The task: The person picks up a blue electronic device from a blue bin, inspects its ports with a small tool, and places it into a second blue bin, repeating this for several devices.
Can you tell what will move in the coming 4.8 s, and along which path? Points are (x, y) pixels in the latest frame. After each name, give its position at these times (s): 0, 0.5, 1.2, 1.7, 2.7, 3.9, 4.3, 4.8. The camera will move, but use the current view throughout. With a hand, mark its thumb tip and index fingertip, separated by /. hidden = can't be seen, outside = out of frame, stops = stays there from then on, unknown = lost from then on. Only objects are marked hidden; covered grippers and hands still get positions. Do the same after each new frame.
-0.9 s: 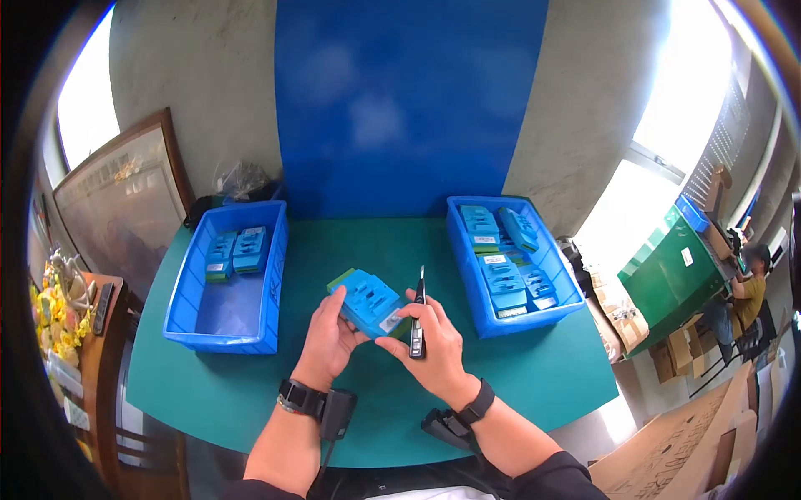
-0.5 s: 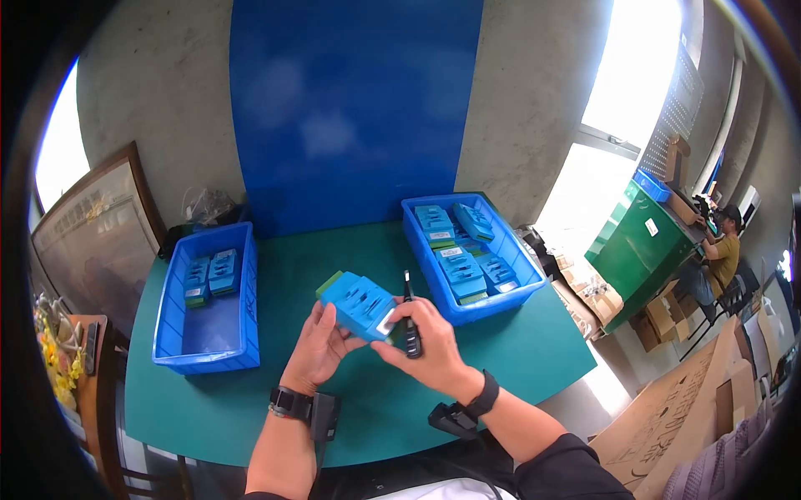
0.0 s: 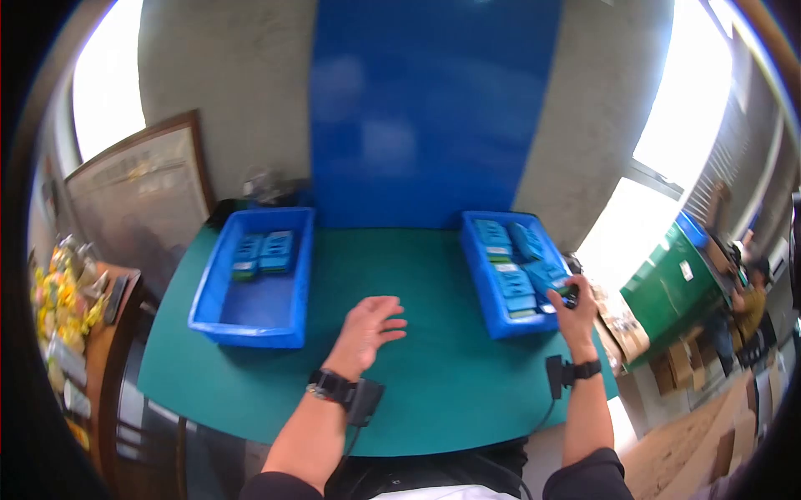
blue electronic device with green terminals: (277, 251) (277, 251) (281, 250) (285, 218) (377, 290) (366, 291) (370, 293) (381, 294)
small black tester screwdriver: (569, 295) (452, 299) (426, 300) (423, 300) (431, 295) (422, 325) (429, 322) (417, 307)
left hand: (391, 298)/(392, 300) (381, 288)/(385, 289) (270, 254)/(275, 250) (272, 223)/(268, 218) (383, 306)/(358, 273) (375, 309)/(343, 272) (374, 311)/(344, 271) (388, 313)/(371, 282)
right hand: (551, 294)/(569, 285) (435, 293)/(440, 277) (417, 299)/(417, 289) (416, 298)/(416, 288) (432, 287)/(428, 274) (420, 315)/(411, 317) (424, 310)/(417, 312) (389, 313)/(404, 295)

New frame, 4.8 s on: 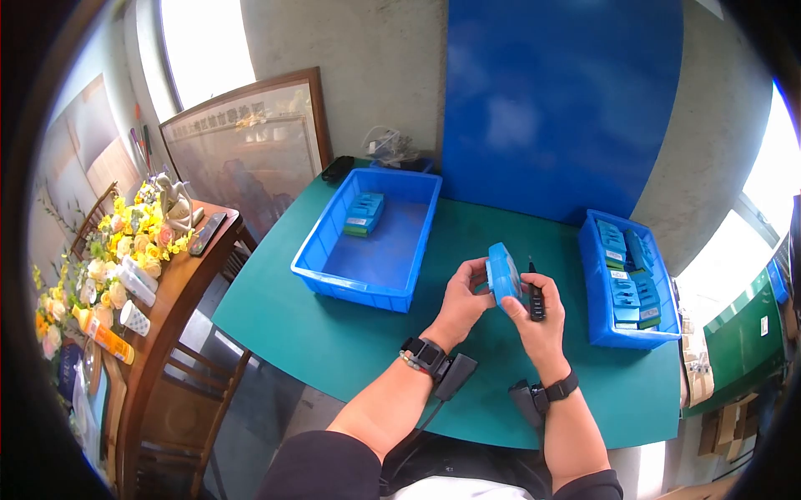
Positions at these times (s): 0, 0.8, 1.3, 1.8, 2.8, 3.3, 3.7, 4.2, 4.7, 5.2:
blue electronic device with green terminals: (503, 275) (505, 277) (517, 293) (496, 280) (493, 280) (492, 279) (492, 279) (494, 269) (513, 298) (649, 274)
small black tester screwdriver: (536, 295) (541, 288) (543, 289) (565, 312) (541, 327) (540, 324) (540, 323) (552, 310) (552, 296) (671, 304)
left hand: (504, 295)/(493, 261) (519, 308)/(504, 256) (526, 323)/(519, 265) (508, 313)/(499, 255) (504, 312)/(497, 255) (503, 311)/(496, 255) (503, 309)/(494, 253) (511, 300)/(488, 249) (513, 327)/(515, 263) (508, 305)/(498, 267)
right hand: (507, 295)/(526, 280) (502, 303)/(536, 271) (500, 311)/(538, 271) (560, 292)/(553, 296) (527, 310)/(530, 316) (529, 309)/(529, 315) (529, 308)/(528, 315) (543, 295)/(544, 292) (524, 294)/(540, 280) (665, 284)/(674, 287)

